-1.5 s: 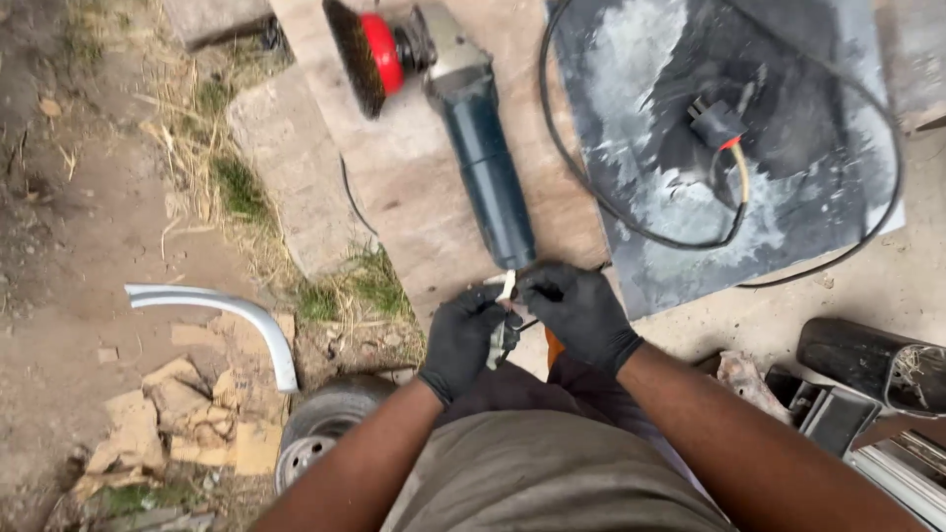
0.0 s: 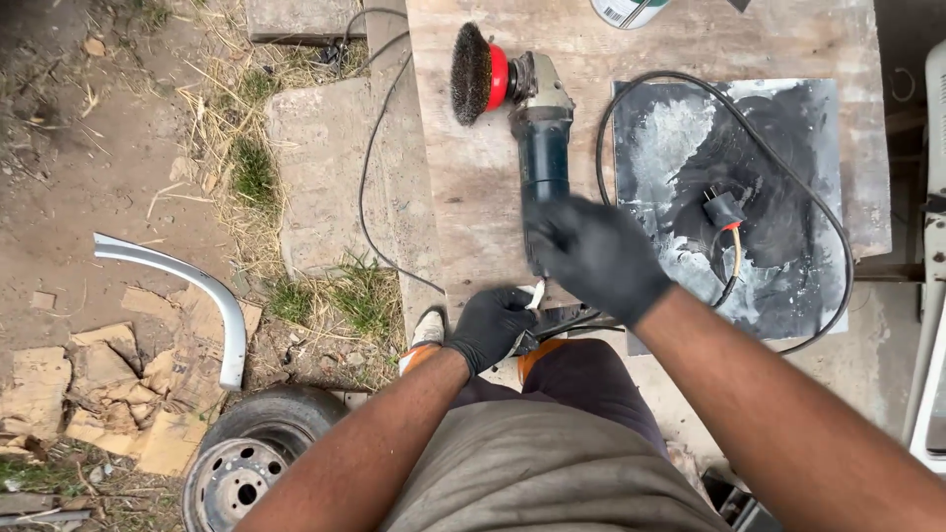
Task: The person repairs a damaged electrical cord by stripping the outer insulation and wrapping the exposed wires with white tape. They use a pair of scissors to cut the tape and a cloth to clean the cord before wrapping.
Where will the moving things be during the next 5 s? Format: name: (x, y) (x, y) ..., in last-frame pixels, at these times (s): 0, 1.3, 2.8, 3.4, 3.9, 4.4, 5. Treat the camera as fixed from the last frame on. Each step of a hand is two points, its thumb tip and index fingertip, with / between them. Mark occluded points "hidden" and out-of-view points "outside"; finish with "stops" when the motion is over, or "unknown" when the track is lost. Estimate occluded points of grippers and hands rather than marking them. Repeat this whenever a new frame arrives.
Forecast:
power cord with white-taped splice: (529, 313) (532, 338) (514, 321) (528, 306) (515, 310) (528, 309) (530, 322)
left hand: (538, 315)/(536, 304) (537, 304)/(529, 285) (531, 312)/(530, 311) (528, 309)/(525, 298) (520, 311)/(516, 302) (530, 308)/(521, 302) (526, 300)/(521, 298)
right hand: (521, 244)/(540, 244) (491, 290)/(498, 288) (543, 310)/(536, 288) (543, 308)/(538, 288) (573, 304)/(565, 297) (522, 289)/(524, 292) (529, 325)/(532, 310)

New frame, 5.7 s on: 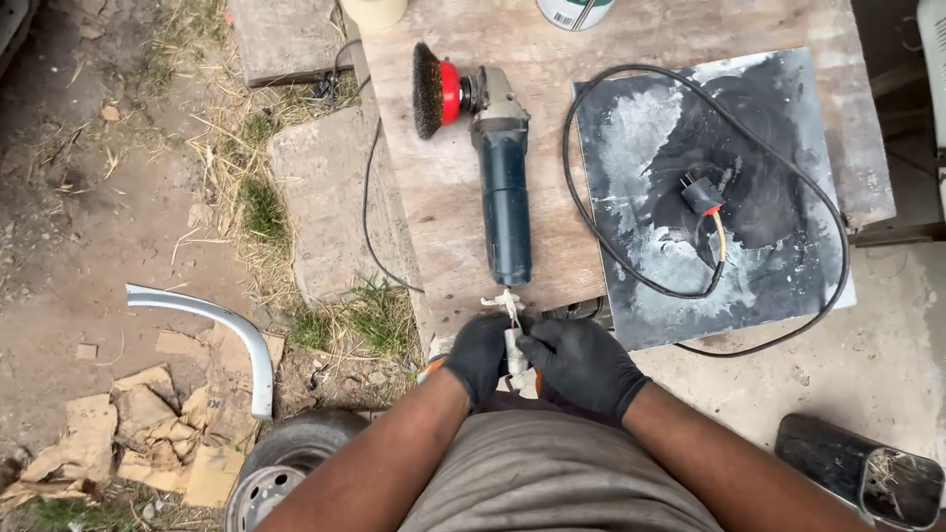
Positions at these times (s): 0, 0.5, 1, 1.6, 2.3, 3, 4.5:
power cord with white-taped splice: (514, 340) (502, 349) (497, 348) (505, 368) (501, 330) (516, 344) (498, 337)
left hand: (525, 315)/(532, 327) (500, 334)/(502, 332) (489, 333)/(492, 326) (498, 390)/(490, 377) (500, 318)/(493, 301) (524, 326)/(520, 302) (514, 345)/(505, 316)
right hand: (523, 338)/(533, 352) (512, 326)/(511, 317) (512, 344)/(514, 333) (499, 390)/(499, 379) (531, 342)/(531, 345) (522, 335)/(520, 315) (518, 304)/(526, 294)

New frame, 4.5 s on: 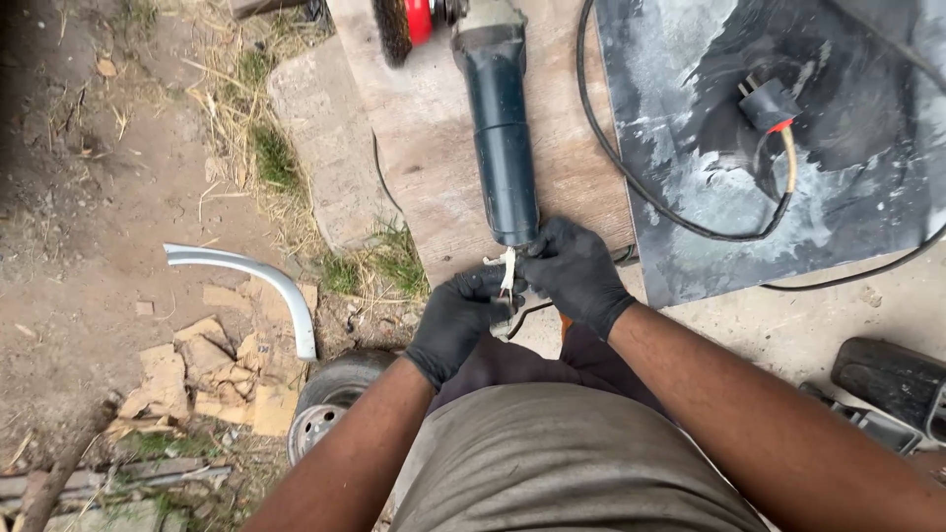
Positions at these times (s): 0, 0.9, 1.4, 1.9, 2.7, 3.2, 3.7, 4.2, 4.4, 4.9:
metal scissors: hidden outside outside outside outside (819, 326) (668, 365) (584, 354) (557, 360) (593, 344)
left hand: (522, 310)/(512, 277) (503, 318)/(496, 317) (478, 306)/(476, 295) unknown

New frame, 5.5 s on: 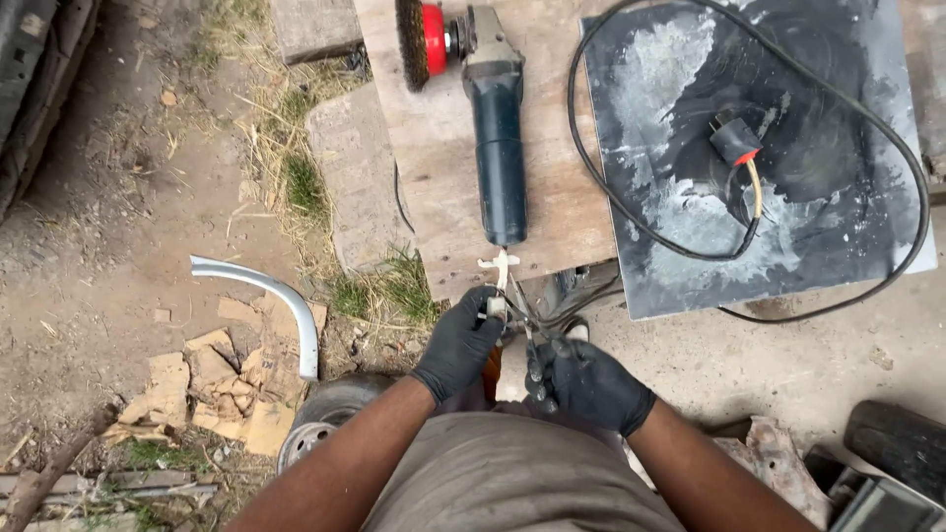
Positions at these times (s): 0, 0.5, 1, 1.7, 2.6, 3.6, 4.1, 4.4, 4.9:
metal scissors: (531, 340) (533, 337) (527, 334) (552, 304) (550, 291) (547, 289) (558, 290) (548, 288) (550, 289)
power cord with white-taped splice: (497, 307) (502, 311) (505, 307) (533, 306) (547, 298) stops
left hand: (497, 316)/(500, 301) (506, 316)/(510, 299) (504, 322)/(517, 299) (540, 316)/(537, 300) (564, 309)/(548, 291) stops
right hand: (557, 339)/(536, 371) (552, 350)/(532, 371) (530, 358)/(527, 368) (561, 330)/(601, 326) (572, 319)/(598, 311) (560, 311)/(582, 292) (573, 314)/(592, 298) (556, 322)/(584, 300) (557, 315)/(585, 298)

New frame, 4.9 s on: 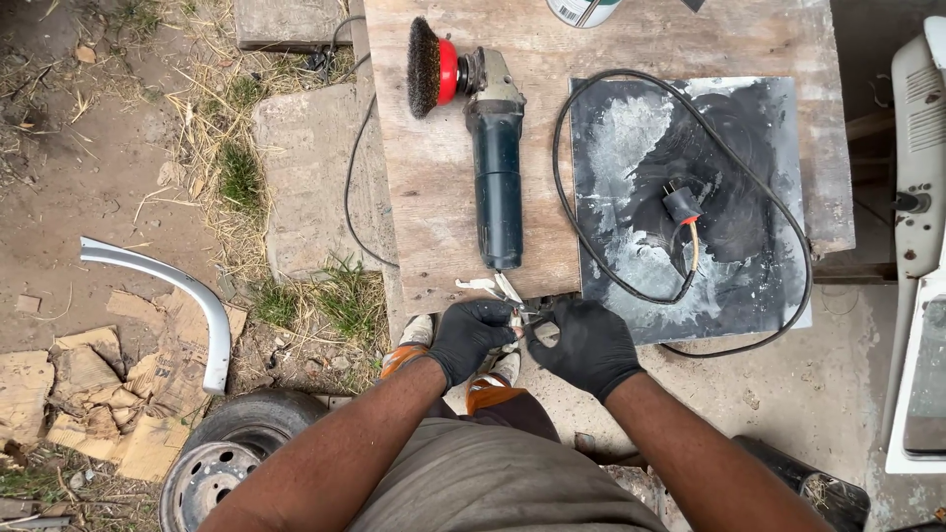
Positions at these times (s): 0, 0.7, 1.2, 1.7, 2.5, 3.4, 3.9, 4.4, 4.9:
metal scissors: (528, 313) (530, 322) (533, 322) (531, 328) (522, 354) (510, 361) (513, 359) (512, 364) (543, 329)
power cord with white-taped splice: (516, 321) (513, 325) (515, 321) (510, 325) (501, 331) stops
left hand: (523, 332)/(513, 310) (524, 333)/(514, 313) (524, 331)/(515, 310) (520, 331)/(511, 310) (499, 339)/(509, 316) stops
right hand: (530, 339)/(555, 325) (529, 348)/(559, 335) (527, 343)/(558, 338) (537, 356)/(565, 347) (528, 396)/(551, 394) (512, 398)/(532, 398) (507, 393)/(526, 397) (508, 393)/(519, 396) (544, 335)/(551, 345)

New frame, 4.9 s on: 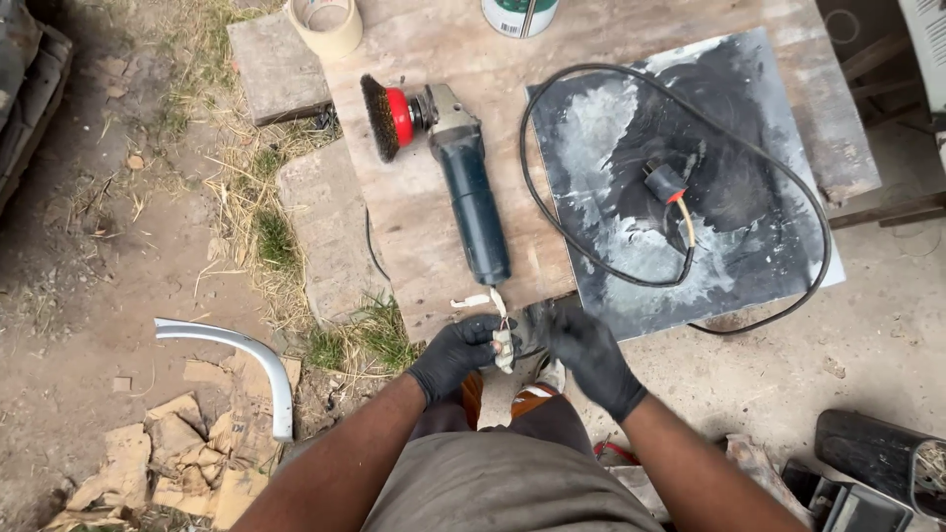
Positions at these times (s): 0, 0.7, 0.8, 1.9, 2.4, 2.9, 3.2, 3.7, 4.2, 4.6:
metal scissors: (535, 331) (519, 359) (520, 359) (524, 364) (517, 354) (510, 370) (521, 360) (545, 356) (490, 307) (484, 300)
left hand: (502, 342)/(504, 321) (496, 347)/(507, 320) (497, 347)/(506, 323) (505, 341)/(505, 322) (503, 319)/(509, 318) (503, 323)/(506, 315) (501, 321)/(505, 316) (500, 327)/(507, 318) (504, 331)/(507, 318) (508, 328)/(507, 320)
right hand: (536, 337)/(547, 345) (522, 396)/(547, 396) (517, 396)/(537, 384) (537, 389)/(514, 388) (526, 387)/(497, 365) (504, 395)/(503, 412) (530, 390)/(530, 412) (563, 401)/(538, 396) (510, 324)/(512, 292) (507, 323)/(508, 280)

